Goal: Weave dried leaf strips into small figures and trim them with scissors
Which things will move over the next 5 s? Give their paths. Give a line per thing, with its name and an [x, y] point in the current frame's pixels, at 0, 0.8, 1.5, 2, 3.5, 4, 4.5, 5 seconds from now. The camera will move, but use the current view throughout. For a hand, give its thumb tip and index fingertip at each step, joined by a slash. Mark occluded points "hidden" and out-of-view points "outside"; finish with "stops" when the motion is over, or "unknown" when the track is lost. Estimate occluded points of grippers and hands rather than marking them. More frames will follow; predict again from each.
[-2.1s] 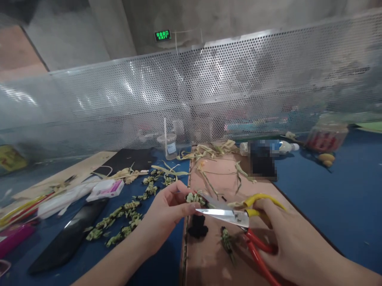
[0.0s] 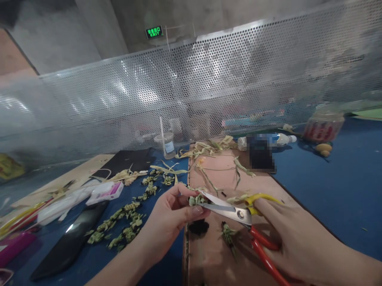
scissors with red and yellow handles: [243, 215] [244, 211] [244, 215] [244, 215] [244, 216] [244, 217] [243, 218] [248, 209]
left hand: [203, 210]/[193, 201] [202, 205]/[190, 200] [205, 209]/[192, 203] [204, 208]/[191, 202] [200, 203]/[195, 196] stops
right hand: [257, 234]/[260, 226] [258, 232]/[256, 217] [260, 231]/[259, 225] [259, 228]/[257, 221] [262, 232]/[260, 225] [262, 234]/[262, 228] [263, 234]/[261, 227] [261, 229]/[262, 224]

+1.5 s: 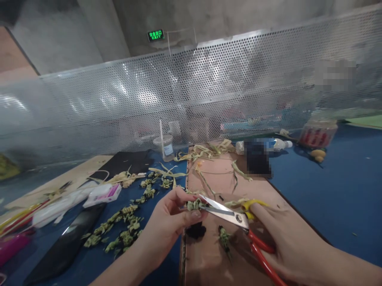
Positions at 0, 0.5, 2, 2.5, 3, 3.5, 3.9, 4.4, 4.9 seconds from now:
small woven leaf figure: [195, 206] [193, 206] [193, 201] [193, 201] [192, 202] [193, 200] [191, 196] [192, 200] [193, 202]
left hand: [203, 214]/[190, 208] [202, 212]/[189, 206] [198, 207]/[193, 201] [197, 206]/[192, 201] [197, 207]/[192, 200] [197, 205]/[192, 199] [194, 197]/[192, 192] [192, 196]/[189, 200] [192, 196]/[191, 202]
right hand: [256, 236]/[254, 230] [255, 232]/[253, 225] [258, 236]/[255, 229] [257, 239]/[257, 232] [259, 238]/[256, 231] [257, 233]/[258, 228] [256, 233]/[250, 221] stops

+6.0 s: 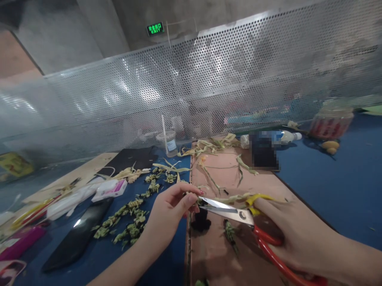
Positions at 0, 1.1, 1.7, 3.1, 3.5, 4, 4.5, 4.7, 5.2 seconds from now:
left hand: [198, 194]/[200, 197] [193, 191]/[200, 191] [193, 192]/[200, 191] [193, 190]/[200, 188] [194, 190]/[199, 188] [194, 191]/[201, 189] stops
right hand: [265, 231]/[262, 223] [264, 232]/[263, 224] [264, 233]/[265, 227] [262, 231]/[264, 225] [263, 228]/[261, 222] [271, 230]/[266, 224] [264, 231]/[257, 215] [263, 231]/[258, 216] [263, 230]/[261, 218]

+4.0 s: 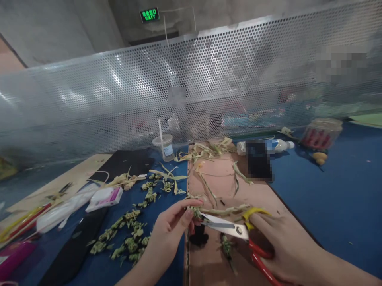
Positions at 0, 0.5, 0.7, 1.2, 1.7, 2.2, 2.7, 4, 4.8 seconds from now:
scissors with red and yellow handles: [241, 231] [240, 229] [240, 229] [239, 228] [248, 212] [242, 226] [242, 227] [241, 226] [244, 219]
right hand: [264, 244]/[260, 238] [259, 245]/[252, 229] [257, 245]/[253, 229] [257, 243]/[256, 232] [256, 229]/[258, 222] [261, 244]/[255, 230] [260, 244]/[255, 230] [259, 241]/[254, 229] [255, 236]/[257, 228]

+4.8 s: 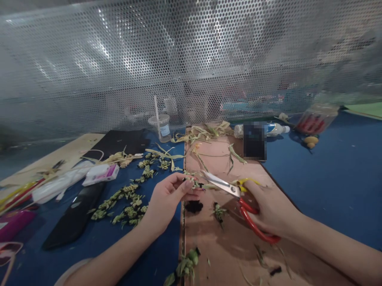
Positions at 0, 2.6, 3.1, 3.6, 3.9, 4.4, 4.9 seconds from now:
scissors with red and yellow handles: [235, 191] hidden [238, 186] [224, 183] [228, 191] [226, 196] [223, 197]
small woven leaf figure: [195, 184] [152, 200] [166, 185] [185, 187] [183, 188] [183, 188] [179, 190]
left hand: [194, 181]/[194, 183] [86, 211]/[99, 199] [166, 189]/[169, 190] [186, 188]/[184, 188] [183, 189]/[182, 191] [179, 186]/[180, 188] [179, 188]/[179, 189]

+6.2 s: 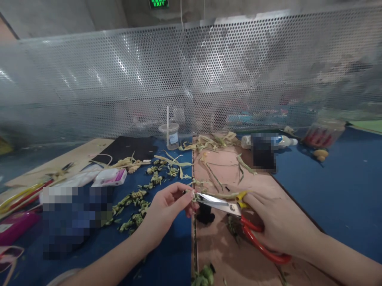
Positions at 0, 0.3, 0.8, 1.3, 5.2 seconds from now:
small woven leaf figure: [196, 197] [196, 197] [196, 197] [196, 196] [183, 191]
left hand: [194, 193]/[195, 196] [194, 192]/[194, 196] [195, 194]/[195, 196] [194, 193]/[194, 196] [59, 240]/[74, 222]

